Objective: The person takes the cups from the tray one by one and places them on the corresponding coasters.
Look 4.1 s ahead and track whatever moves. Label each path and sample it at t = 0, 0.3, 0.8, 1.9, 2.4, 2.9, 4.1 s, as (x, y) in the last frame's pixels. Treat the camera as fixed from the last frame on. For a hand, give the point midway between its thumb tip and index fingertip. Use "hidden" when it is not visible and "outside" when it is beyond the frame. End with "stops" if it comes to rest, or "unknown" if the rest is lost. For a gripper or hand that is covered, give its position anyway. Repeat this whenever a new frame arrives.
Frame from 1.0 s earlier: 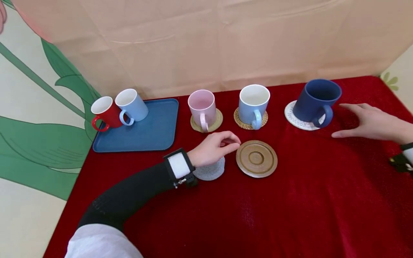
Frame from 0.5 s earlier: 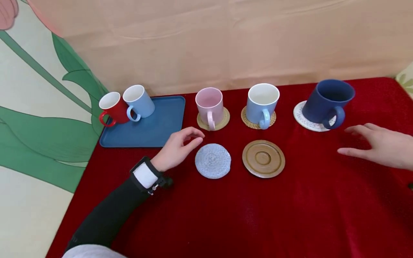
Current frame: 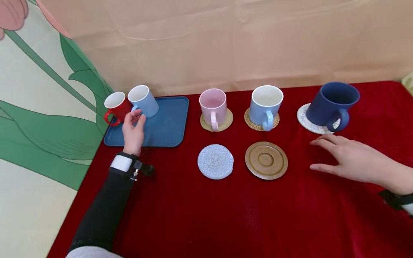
light blue mug with white inside: (143, 101) (143, 101) (144, 102) (148, 110) (161, 114) (183, 134) (212, 150)
left hand: (154, 113) (143, 108) (153, 111) (155, 121) (164, 133) (188, 158) (223, 176)
right hand: (324, 157) (314, 156) (314, 156) (266, 156) (240, 160) (237, 161) (237, 161)

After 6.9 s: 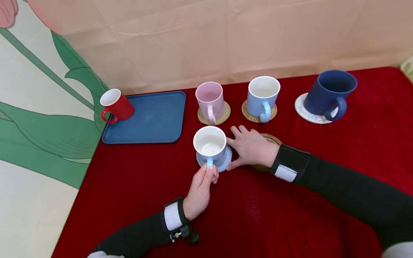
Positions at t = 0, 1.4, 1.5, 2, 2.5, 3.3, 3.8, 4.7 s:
red mug with white inside: (117, 105) (117, 105) (117, 105) (117, 105) (117, 106) (121, 108) (120, 109) (128, 90)
left hand: (226, 172) (174, 135) (163, 127) (114, 109) (119, 114) (131, 114) (130, 116) (144, 104)
right hand: (236, 154) (246, 150) (252, 149) (286, 150) (291, 158) stops

